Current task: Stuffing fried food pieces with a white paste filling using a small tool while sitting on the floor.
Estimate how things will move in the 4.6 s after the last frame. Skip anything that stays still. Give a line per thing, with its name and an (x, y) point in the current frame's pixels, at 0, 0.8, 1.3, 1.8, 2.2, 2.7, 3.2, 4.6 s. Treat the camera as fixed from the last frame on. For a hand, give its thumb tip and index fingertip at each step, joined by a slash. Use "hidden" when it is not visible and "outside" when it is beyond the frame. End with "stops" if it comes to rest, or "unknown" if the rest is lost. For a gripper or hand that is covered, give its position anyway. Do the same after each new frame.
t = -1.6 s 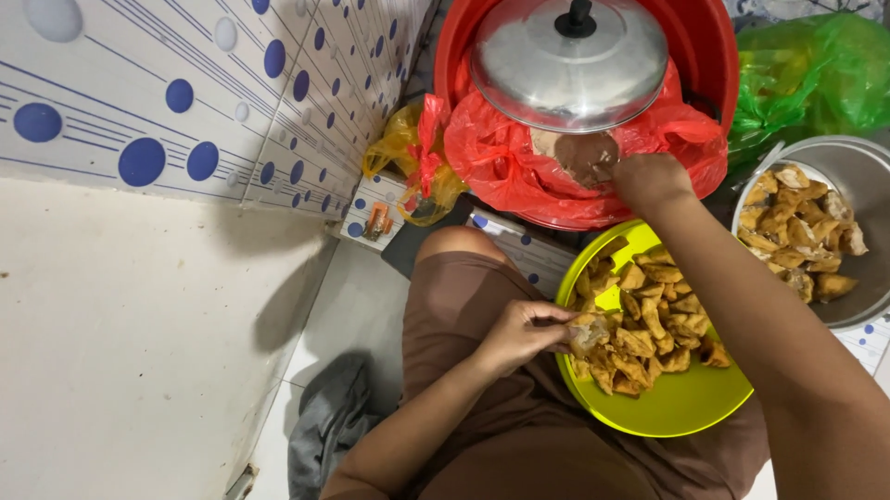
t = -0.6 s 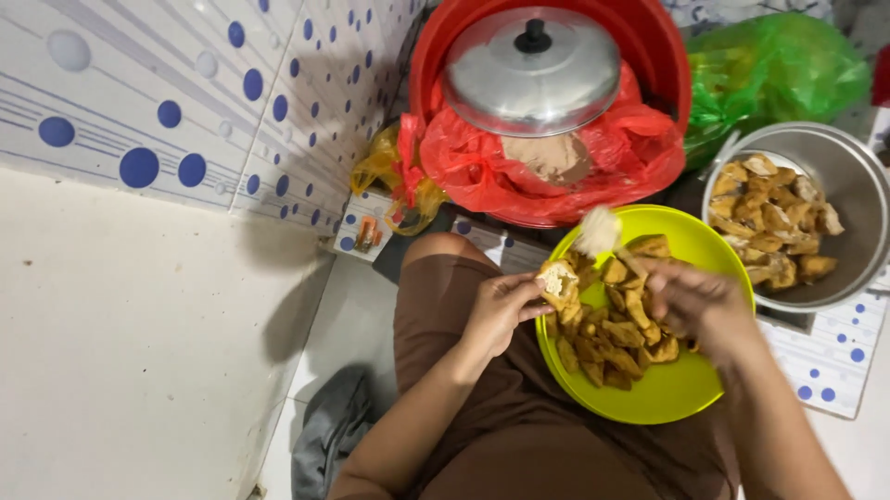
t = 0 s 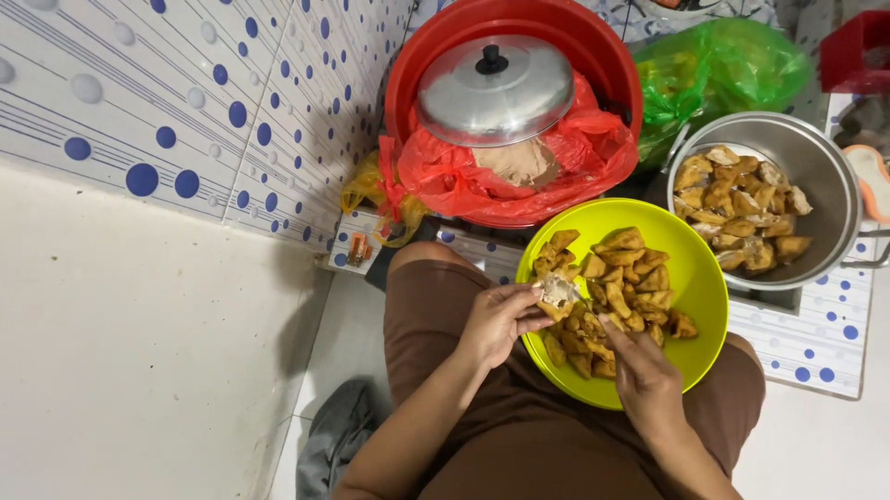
small metal spoon: (584, 306) (587, 340) (630, 341) (618, 339) (644, 320) (604, 367) (610, 347) (635, 364)
fried tofu piece: (556, 296) (558, 318) (533, 280) (584, 321) (581, 343) (579, 330) (575, 322) (549, 296)
left hand: (532, 293)/(540, 293) (528, 307)/(541, 304) (512, 282)/(523, 277) (556, 321)/(566, 306) (562, 337)/(572, 326) (558, 330)/(563, 307) (551, 316)/(562, 304) (527, 295)/(546, 287)
right hand: (616, 350)/(606, 320) (626, 398)/(604, 357) (663, 400)/(650, 362) (639, 382)/(629, 354) (668, 378)/(664, 346) (644, 410)/(623, 382) (631, 390)/(631, 366) (668, 425)/(659, 382)

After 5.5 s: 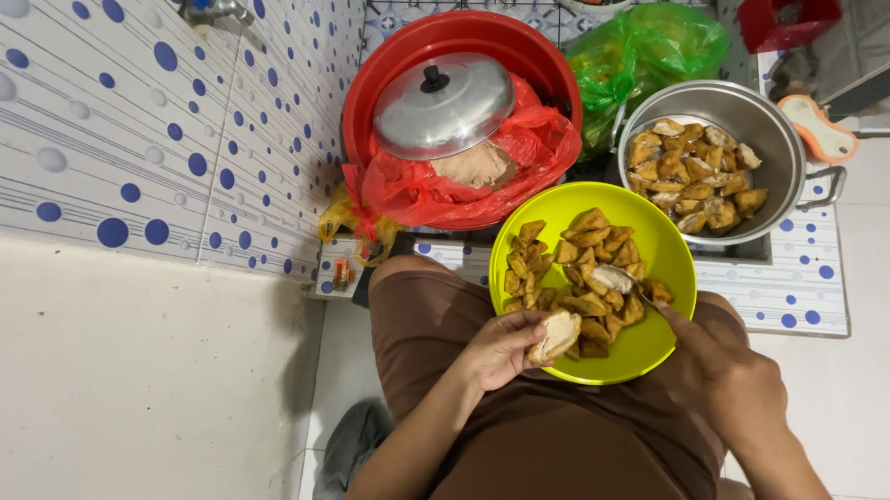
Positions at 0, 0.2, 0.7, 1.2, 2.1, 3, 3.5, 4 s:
small metal spoon: (637, 292) (606, 337) (624, 312) (594, 308) (735, 168) (747, 209) (726, 294) (663, 301)
left hand: (539, 331)/(549, 321) (538, 327)/(550, 313) (537, 336)/(544, 323) (552, 328)/(574, 327) (544, 301)/(555, 299) (560, 305)/(561, 292) (576, 311)/(585, 302) (591, 332)/(603, 315)
right hand: (683, 358)/(664, 309) (662, 378)/(639, 349) (684, 368)/(659, 312) (607, 368)/(603, 298) (722, 199)/(749, 169) (732, 233)/(744, 226) (713, 321)/(714, 308) (650, 333)/(650, 323)

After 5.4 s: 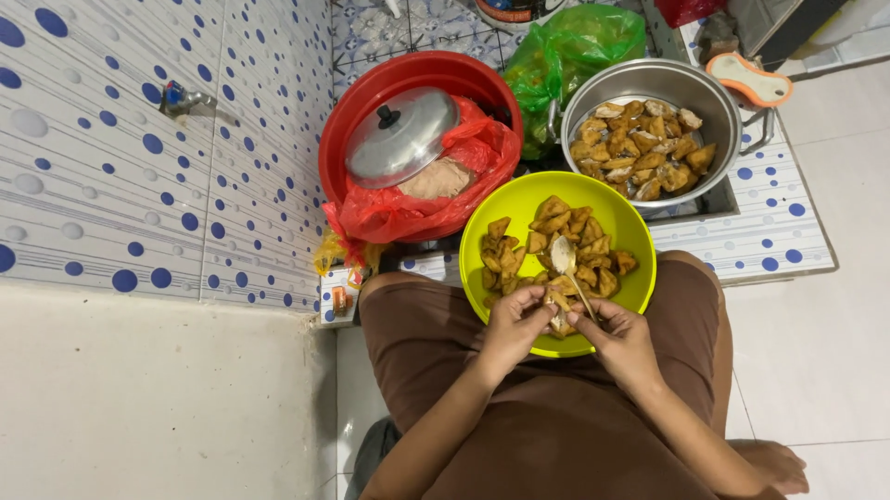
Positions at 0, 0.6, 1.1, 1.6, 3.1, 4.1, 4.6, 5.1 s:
small metal spoon: (574, 283) (567, 280) (563, 280) (535, 278) (453, 173) (464, 181) (499, 190) (544, 276)
fried tofu piece: (559, 314) (554, 315) (553, 321) (534, 320) (501, 295) (501, 296) (497, 285) (500, 284)
left hand: (556, 307)/(554, 291) (548, 303)/(548, 294) (543, 316)/(543, 309) (523, 319)/(522, 312) (503, 292)/(503, 284) (500, 294)/(502, 284) (486, 287)/(494, 280) (486, 284)/(495, 282)
right hand: (570, 316)/(571, 311) (568, 317)/(571, 304) (566, 318)/(567, 306) (545, 315)/(548, 302) (470, 172)/(472, 171) (480, 172)/(482, 173) (525, 195)/(517, 191) (576, 301)/(565, 283)

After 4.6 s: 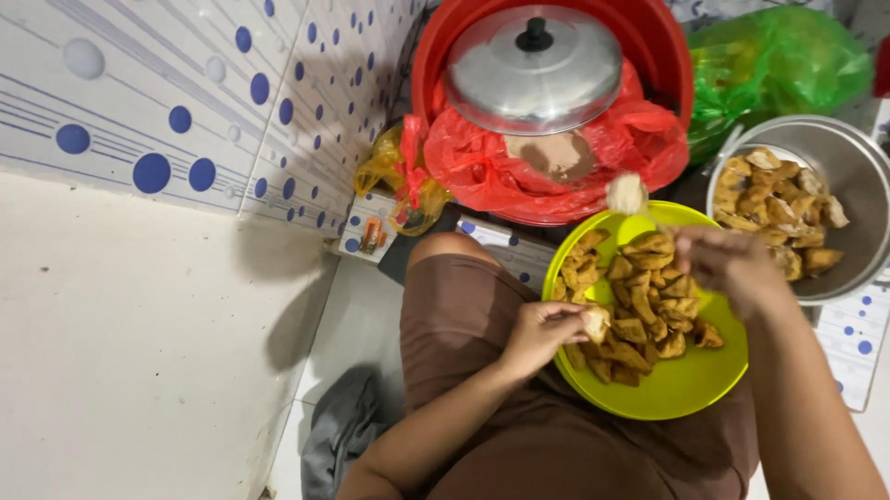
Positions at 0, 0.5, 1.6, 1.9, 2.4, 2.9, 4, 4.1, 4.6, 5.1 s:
small metal spoon: (656, 222) (653, 344) (648, 395) (660, 399) (647, 397) (641, 408) (659, 402) (678, 397) (655, 395) (690, 401)
fried tofu piece: (594, 324) (587, 314) (577, 338) (567, 317) (581, 323) (582, 335) (571, 358) (568, 359) (578, 343) (562, 316)
left hand: (583, 321)/(589, 313) (590, 322)/(595, 321) (587, 349)/(603, 350) (578, 331)/(596, 328) (603, 354)/(608, 331) (601, 365)/(606, 344) (599, 377)/(608, 364) (595, 380)/(606, 369) (598, 360)/(608, 350) (576, 337)/(588, 332)
right hand: (687, 249)/(675, 235) (676, 391)/(672, 364) (666, 454)/(668, 422) (690, 464)/(689, 424) (681, 450)/(671, 418) (680, 454)/(663, 432) (705, 465)/(690, 429) (724, 459)/(710, 420) (690, 460)/(686, 428) (708, 468)/(711, 427)

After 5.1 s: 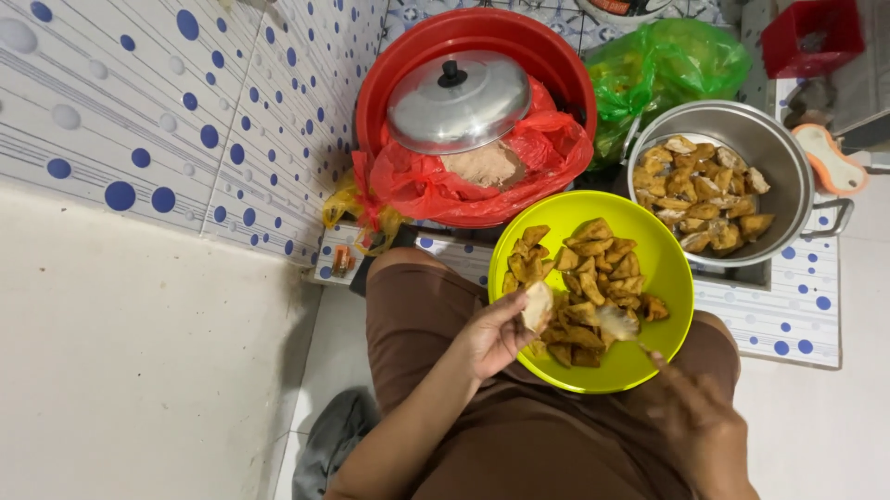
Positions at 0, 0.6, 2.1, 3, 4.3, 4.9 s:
small metal spoon: (637, 342) (613, 324) (777, 115) (721, 276) (615, 317) (625, 322)
fried tofu piece: (537, 307) (562, 366) (700, 120) stops
left hand: (521, 303)/(534, 299) (566, 345)/(581, 353) (567, 295)/(579, 298) (550, 272)/(554, 256) (593, 346)/(590, 334) (585, 348)/(585, 332)
right hand: (668, 402)/(656, 359) (606, 381)/(601, 338) (751, 151)/(766, 138) (691, 298)/(696, 293) (595, 360)/(596, 344) (592, 363)/(603, 346)

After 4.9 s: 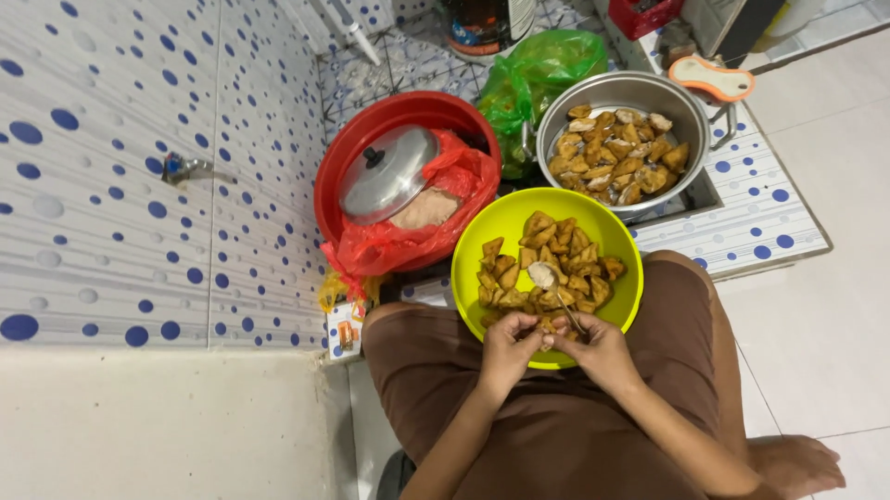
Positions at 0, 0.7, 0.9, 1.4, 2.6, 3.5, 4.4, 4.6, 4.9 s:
small metal spoon: (559, 299) (562, 297) (559, 298) (546, 305) (431, 209) (428, 208) (441, 208) (449, 204) (455, 204)
fried tofu piece: (548, 331) (549, 338) (547, 339) (540, 345) (503, 319) (499, 312) stops
left hand: (544, 336)/(542, 322) (539, 337)/(543, 326) (537, 335)/(539, 329) (532, 343)/(535, 333) (508, 320)/(504, 320) (505, 318)/(500, 316) (504, 318)/(499, 316) (501, 314)/(501, 309) (496, 316)/(496, 308)
right hand: (547, 345)/(552, 327) (558, 341)/(558, 331) (556, 342)/(557, 331) (548, 350)/(547, 338) (454, 211)/(449, 214) (443, 208)/(436, 203) (457, 200)/(455, 203) (461, 200)/(461, 202) (478, 204)/(472, 202)

